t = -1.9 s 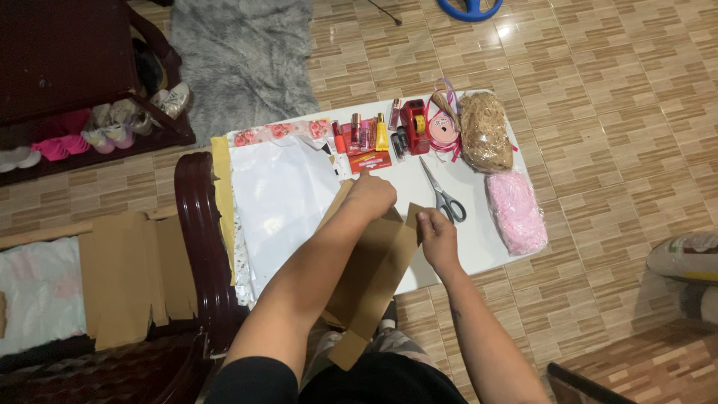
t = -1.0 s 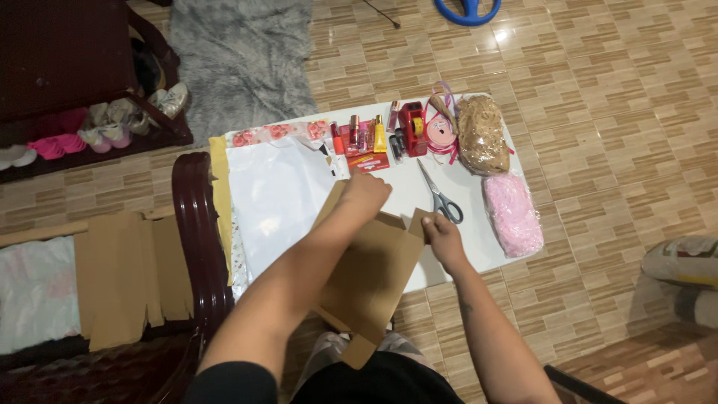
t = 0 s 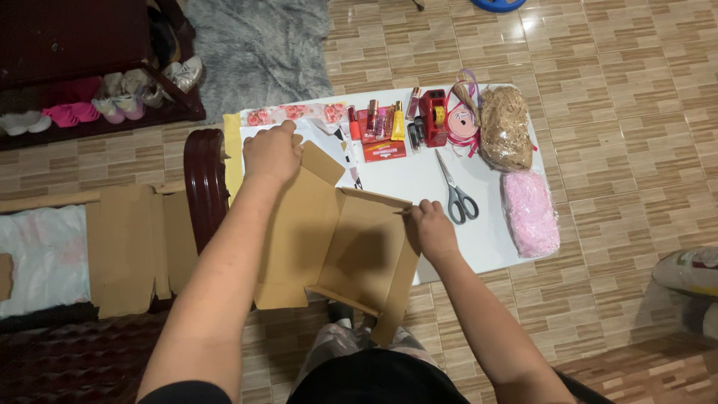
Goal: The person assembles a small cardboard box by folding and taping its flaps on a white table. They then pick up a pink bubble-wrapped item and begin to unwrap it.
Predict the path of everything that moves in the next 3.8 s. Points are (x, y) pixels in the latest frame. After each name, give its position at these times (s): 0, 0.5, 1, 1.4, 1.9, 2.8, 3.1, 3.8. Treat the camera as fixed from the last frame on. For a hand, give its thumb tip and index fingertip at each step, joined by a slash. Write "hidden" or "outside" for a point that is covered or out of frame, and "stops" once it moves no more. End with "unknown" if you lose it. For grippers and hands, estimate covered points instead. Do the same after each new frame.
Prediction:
brown cardboard mailer box: (342, 247) (341, 248) (330, 245) (343, 253) (348, 255) (358, 256) (349, 254) (301, 233)
left hand: (299, 149)/(291, 134) (324, 180)/(331, 168) (348, 200)/(349, 186) (371, 201)/(369, 199) (374, 201)/(374, 199) (384, 200)/(383, 199) (376, 199)/(380, 186) (347, 237)/(321, 203)
right hand: (420, 223)/(416, 213) (421, 225)/(415, 216) (406, 224)/(407, 218) (401, 218)/(398, 213) (410, 221)/(411, 217) (419, 213)/(417, 211) (396, 213)/(393, 192) (364, 230)/(364, 205)

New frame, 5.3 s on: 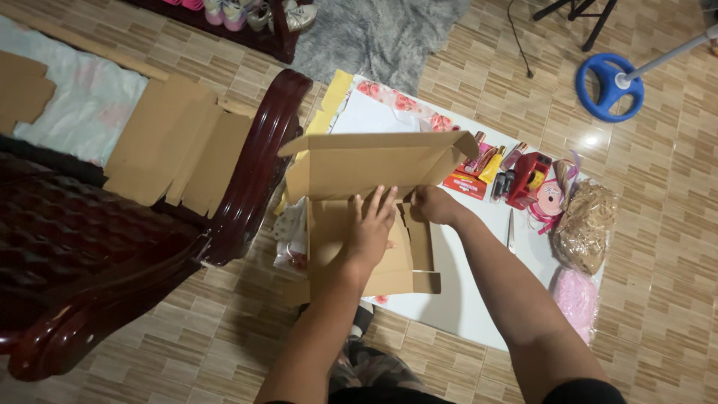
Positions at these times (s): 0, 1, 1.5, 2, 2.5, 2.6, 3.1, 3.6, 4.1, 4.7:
left hand: (393, 248)/(392, 207) (394, 245)/(393, 207) (406, 218)/(420, 196) (420, 216)/(449, 206) (411, 228)/(445, 221) (413, 228)/(447, 220) (406, 228)/(431, 224) (405, 216)/(432, 199) (386, 218)/(410, 186) (382, 215)/(404, 207)
right hand: (412, 205)/(414, 203) (422, 213)/(432, 209) (431, 242)/(432, 227) (439, 243)/(431, 236) (413, 286)/(430, 257) (412, 291)/(431, 265) (416, 271)/(426, 276) (418, 267)/(426, 259) (416, 269)/(419, 249) (412, 250)/(421, 250)

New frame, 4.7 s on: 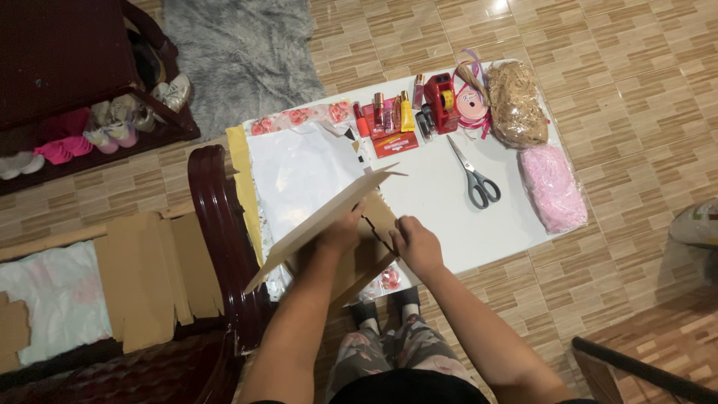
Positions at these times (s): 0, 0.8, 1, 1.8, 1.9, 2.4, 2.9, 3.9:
brown cardboard mailer box: (337, 241) (320, 225) (321, 228) (330, 236) (329, 234) (329, 236) (325, 246) (332, 240)
left hand: (351, 219)/(362, 199) (316, 208)/(317, 179) (308, 220)/(301, 188) (257, 247)/(240, 239) (258, 246)/(249, 241) (267, 246)/(262, 240) (269, 252)/(263, 245) (292, 274)/(280, 267)
right hand: (391, 231)/(399, 225) (383, 227)/(387, 222) (382, 224)/(385, 221) (366, 205)/(374, 197) (365, 202)/(372, 197) (365, 203)/(374, 189) (335, 313)/(322, 292) (321, 328)/(313, 308)

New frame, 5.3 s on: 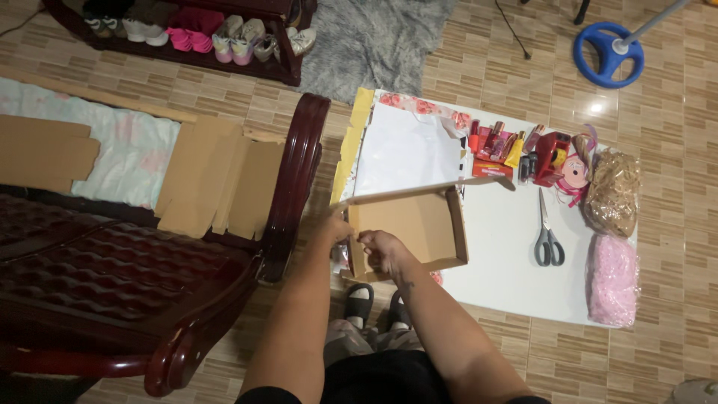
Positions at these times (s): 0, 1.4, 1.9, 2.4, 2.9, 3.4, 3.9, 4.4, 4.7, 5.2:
brown cardboard mailer box: (406, 224) (406, 228) (405, 213) (409, 212) (409, 215) (406, 218) (408, 220) (414, 227) (408, 218) (405, 199)
left hand: (353, 231)/(351, 204) (351, 222)/(333, 207) (353, 195)/(342, 200) (350, 202)/(340, 200) (348, 200)/(340, 197) (343, 195)/(345, 189) (349, 197)/(356, 197) (343, 219)/(356, 177) (357, 198)/(368, 185) (351, 178)/(352, 182)
right hand: (364, 241)/(360, 239) (369, 226)/(364, 236) (367, 228)/(349, 236) (367, 268)/(359, 246) (360, 288)/(354, 262) (366, 282)/(353, 267) (369, 280)/(355, 267) (361, 267)/(357, 249) (361, 265)/(353, 252) (365, 262)/(365, 252)

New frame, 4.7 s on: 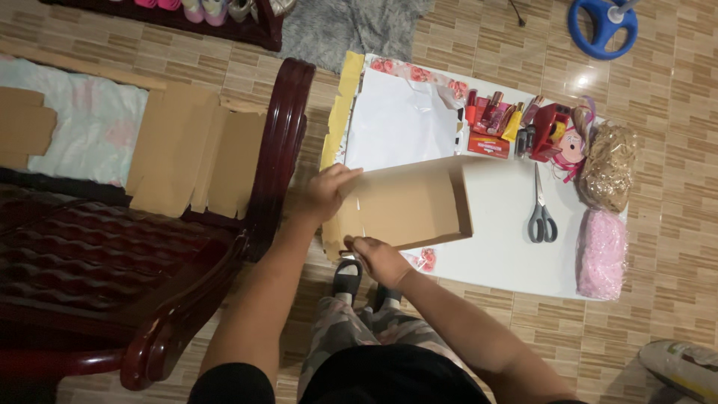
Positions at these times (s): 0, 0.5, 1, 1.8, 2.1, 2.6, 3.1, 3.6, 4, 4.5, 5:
brown cardboard mailer box: (404, 206) (402, 186) (404, 195) (408, 200) (410, 197) (414, 205) (416, 185) (417, 183) (411, 172) stops
left hand: (351, 184)/(362, 170) (345, 163)/(345, 167) (354, 182)/(348, 201) (352, 182)/(351, 186) (347, 182)/(335, 170) (359, 190)/(350, 185) (357, 169)/(349, 193) (359, 163)/(352, 189) (341, 159)/(353, 185) (354, 198)/(355, 187) (359, 198)/(359, 186)
right hand: (355, 254)/(346, 241) (359, 251)/(359, 241) (366, 241)/(379, 233) (368, 237)/(361, 199) (370, 234)/(362, 197) (370, 231)/(360, 201) (371, 232)/(359, 201) (368, 234)/(358, 201) (368, 231)/(359, 202) (370, 233)/(368, 199) (378, 232)/(367, 212)

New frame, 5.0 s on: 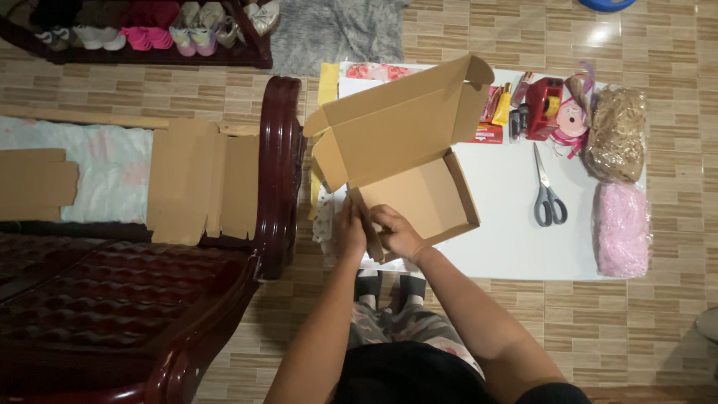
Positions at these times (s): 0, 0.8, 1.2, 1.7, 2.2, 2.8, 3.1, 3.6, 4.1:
brown cardboard mailer box: (406, 174) (406, 179) (411, 188) (411, 188) (410, 192) (418, 196) (423, 199) (425, 214) (429, 228)
left hand: (354, 205)/(354, 193) (374, 212)/(350, 199) (365, 209)/(355, 199) (365, 209)/(352, 196) (369, 210)/(361, 213) (343, 219)/(316, 202) (361, 192)/(352, 183) (374, 205)/(356, 184) (384, 235)/(373, 215)
right hand: (380, 235)/(365, 217) (398, 226)/(391, 217) (368, 246)/(375, 242) (369, 244)/(372, 241) (365, 254)/(375, 248) (504, 180)/(524, 158) (480, 145)/(483, 132) (472, 174)/(476, 144) (477, 200)/(466, 172)

